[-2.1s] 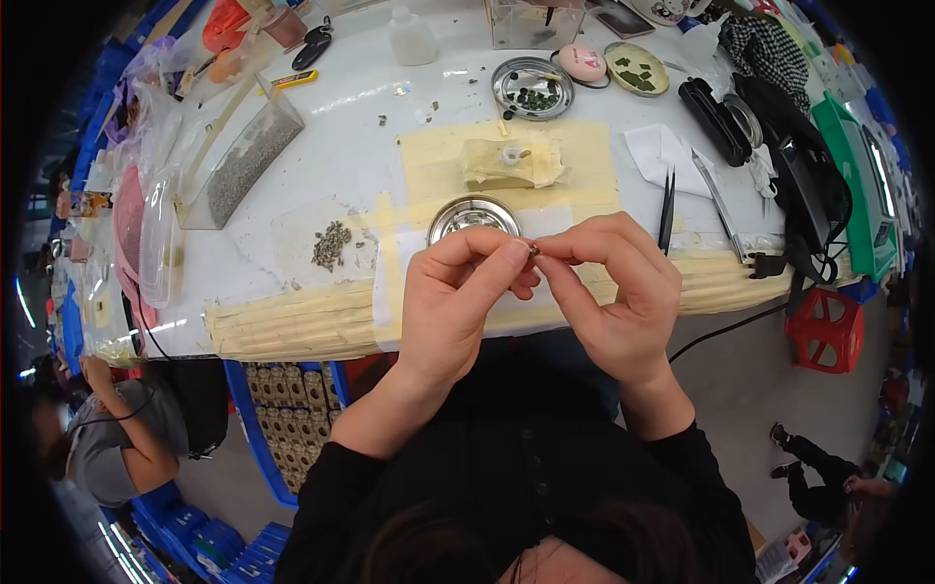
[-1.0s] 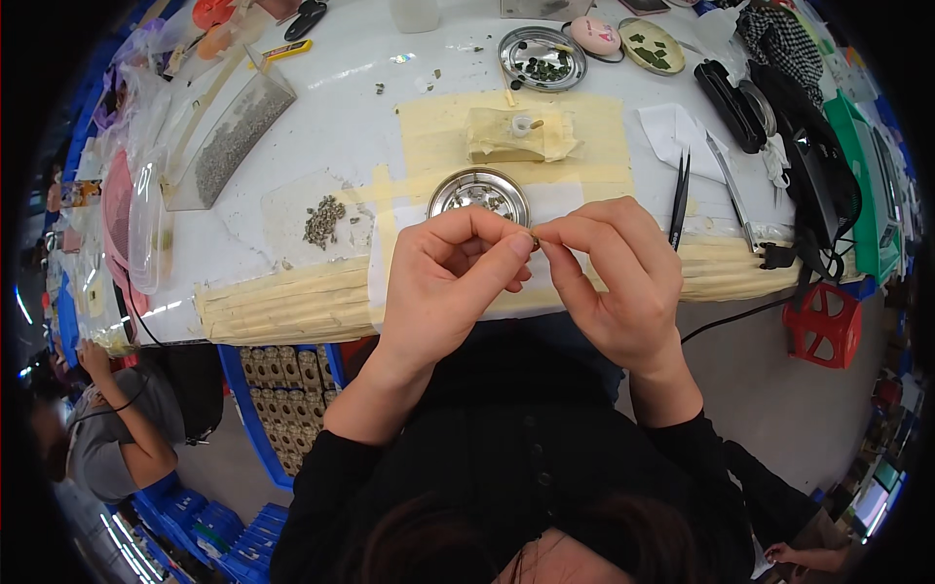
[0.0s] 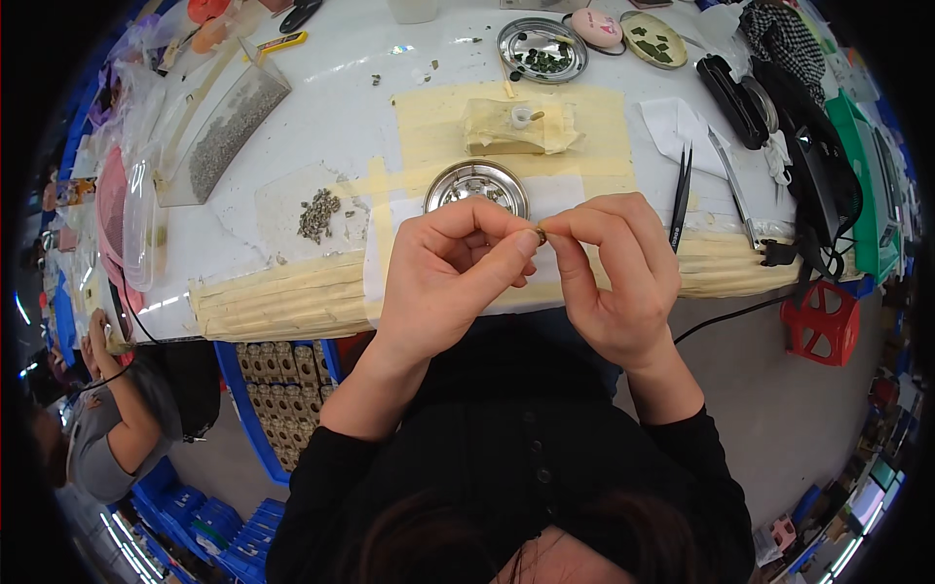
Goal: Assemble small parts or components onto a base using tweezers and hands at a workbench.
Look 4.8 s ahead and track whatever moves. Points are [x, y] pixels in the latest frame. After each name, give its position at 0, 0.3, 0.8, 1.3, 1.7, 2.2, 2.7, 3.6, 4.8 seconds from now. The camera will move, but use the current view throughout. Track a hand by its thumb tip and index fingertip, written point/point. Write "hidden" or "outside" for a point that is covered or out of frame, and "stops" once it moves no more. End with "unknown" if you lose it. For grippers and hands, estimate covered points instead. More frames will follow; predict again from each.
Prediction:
tiny olive-green component: [541, 235] [532, 228] [520, 230] [520, 228] [522, 231] [523, 235] [523, 242] [523, 253] [525, 274]
left hand: [529, 241]/[533, 238] [516, 238]/[524, 229] [504, 243]/[507, 229] [503, 241]/[508, 231] [510, 244]/[513, 231] [513, 244]/[517, 237] [513, 244]/[516, 245] [513, 262]/[504, 253] [515, 287]/[514, 279]
right hand: [557, 233]/[564, 224] [586, 212]/[590, 205] [619, 220]/[622, 215] [595, 233]/[596, 220] [546, 246]/[544, 227] [541, 245]/[545, 231] [537, 253]/[544, 244] [537, 258]/[541, 242] [542, 287]/[543, 275]

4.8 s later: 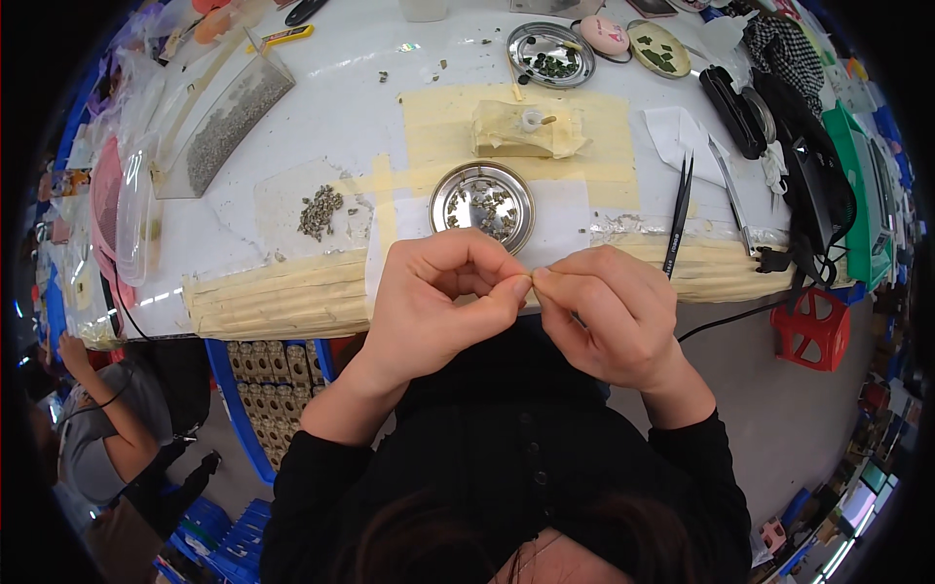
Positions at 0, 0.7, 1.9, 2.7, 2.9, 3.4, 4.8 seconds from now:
tiny olive-green component: [532, 276] [527, 286] [531, 258] [526, 246] stops
left hand: [521, 289]/[520, 281] [509, 292]/[508, 284] [512, 265]/[520, 245] [509, 255]/[517, 233] [511, 255]/[515, 236] [510, 259]/[512, 241] [517, 263]/[522, 252]
right hand: [548, 290]/[550, 277] [545, 289]/[548, 280] [542, 265]/[554, 252] [538, 255]/[542, 244] [538, 255]/[542, 240] [539, 259]/[541, 244] [547, 260]/[545, 243]

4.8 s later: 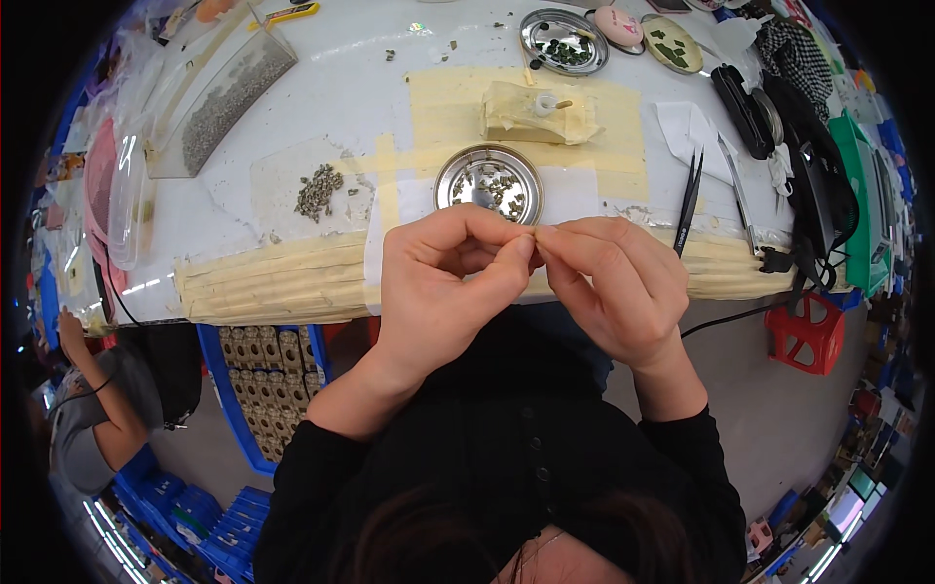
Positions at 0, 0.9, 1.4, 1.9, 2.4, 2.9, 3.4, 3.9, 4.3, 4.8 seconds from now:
tiny olive-green component: [535, 234] [539, 238] [545, 225] [543, 223] [541, 226] [529, 293] [536, 276] [536, 261] [541, 255] [544, 245]
left hand: [525, 250]/[530, 239] [530, 253]/[537, 245] [528, 238]/[533, 213] [535, 247]/[541, 222] [525, 240]/[531, 222] [522, 309]/[518, 308] [535, 290]/[529, 291] [529, 276]/[527, 264] [522, 277]/[529, 246] [521, 257]/[527, 236]
right hand: [555, 248]/[556, 229] [544, 243]/[556, 242] [560, 233]/[568, 221] [564, 239]/[567, 219] [559, 244]/[560, 222] [555, 317]/[550, 285] [543, 291]/[553, 273] [550, 266]/[554, 256] [553, 265]/[553, 253] [547, 260]/[547, 252]

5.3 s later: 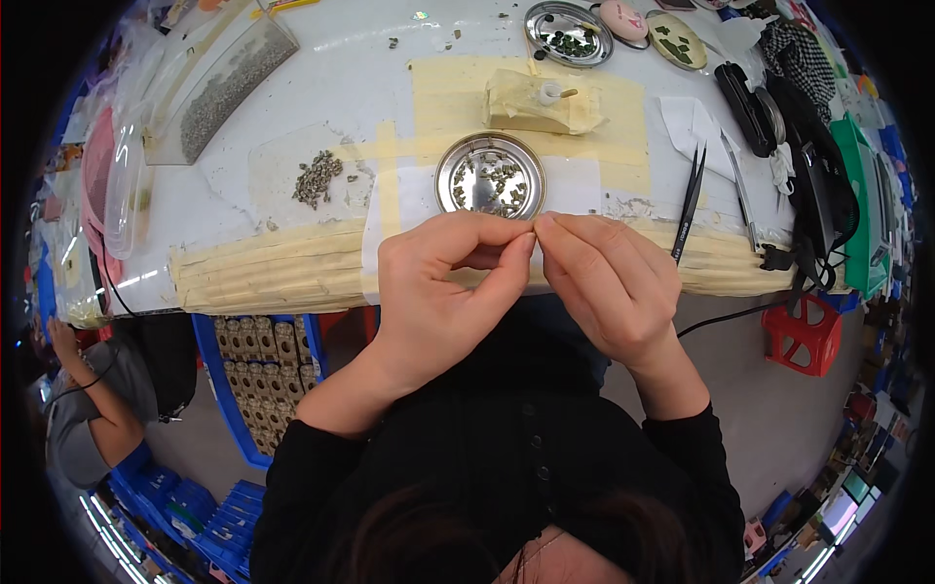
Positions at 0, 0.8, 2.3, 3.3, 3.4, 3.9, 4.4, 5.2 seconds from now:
tiny olive-green component: [533, 226] [536, 232] [546, 224] [536, 238] [539, 236] [541, 240] [538, 236] [549, 240]
left hand: [524, 245]/[525, 226] [527, 246]/[531, 243] [527, 236]/[530, 210] [529, 252]/[528, 254] [530, 250]/[528, 257] [534, 254]/[529, 260] [533, 251]/[526, 253] [539, 254]/[536, 251]
right hand: [559, 251]/[557, 220] [546, 242]/[550, 231] [559, 229]/[564, 216] [561, 262]/[559, 232] [562, 264]/[561, 234] [546, 248]/[558, 237] [558, 244]/[557, 231] [555, 239]/[568, 234]

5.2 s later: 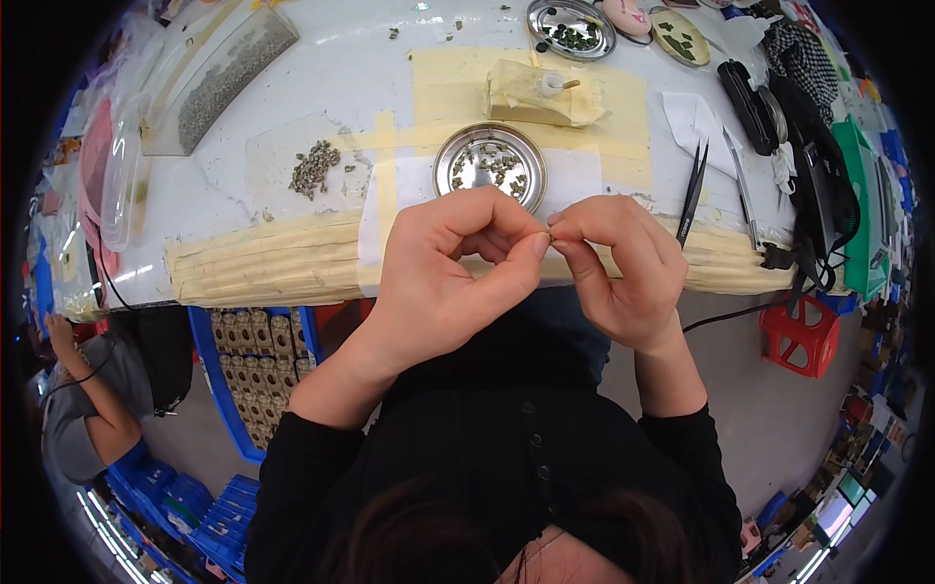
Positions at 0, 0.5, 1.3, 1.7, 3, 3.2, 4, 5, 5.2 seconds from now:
left hand: [540, 246]/[536, 243] [528, 228]/[544, 224] [548, 231]/[556, 224] [550, 221]/[565, 203] [546, 213]/[558, 206] [548, 213]/[560, 206] [552, 224]/[571, 222] [553, 226]/[561, 213] [546, 221]/[556, 207]
right hand: [556, 231]/[569, 225] [560, 230]/[569, 223] [635, 215]/[642, 213] [626, 224]/[636, 221] [625, 217]/[630, 190] [613, 221]/[619, 197] [601, 236]/[591, 214] [601, 235]/[584, 216] [640, 220]/[636, 194]

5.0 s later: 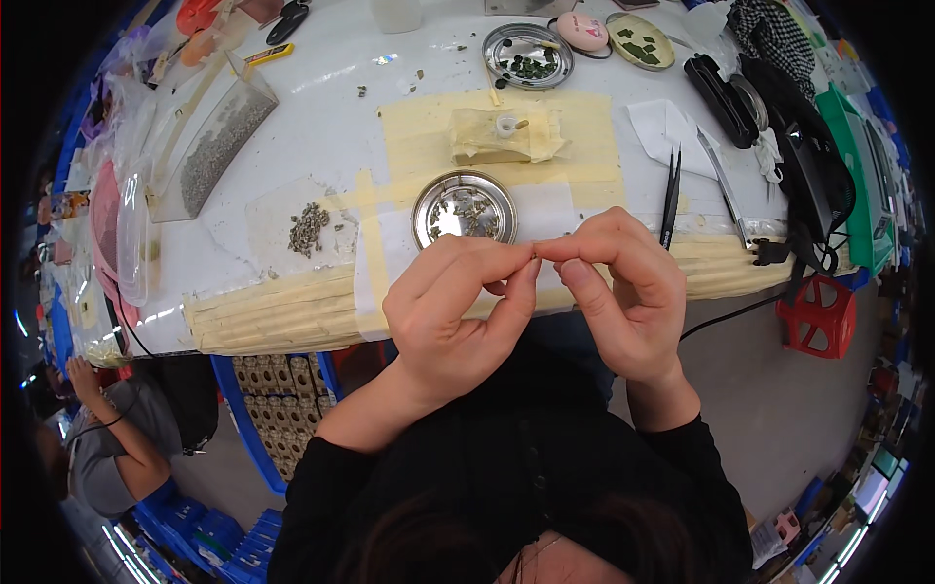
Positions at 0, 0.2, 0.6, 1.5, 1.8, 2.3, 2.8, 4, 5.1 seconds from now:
black tweezers: [671, 200] [671, 200] [671, 200] [650, 271] [655, 269] [663, 268] [617, 348] [623, 262] [617, 217]
left hand: [523, 264]/[527, 252] [516, 260]/[520, 248] [504, 267]/[508, 252] [507, 257]/[509, 239] [506, 258]/[507, 240] [510, 249]/[510, 230] [505, 238]/[515, 223] [481, 230]/[505, 224] [489, 235]/[514, 233]
right hand: [569, 267]/[549, 251] [608, 245]/[599, 222] [686, 219]/[661, 188] [603, 254]/[615, 230] [606, 248]/[618, 228] [607, 251]/[617, 234] [541, 313]/[556, 287] [596, 255]/[565, 242] [633, 193]/[576, 202]

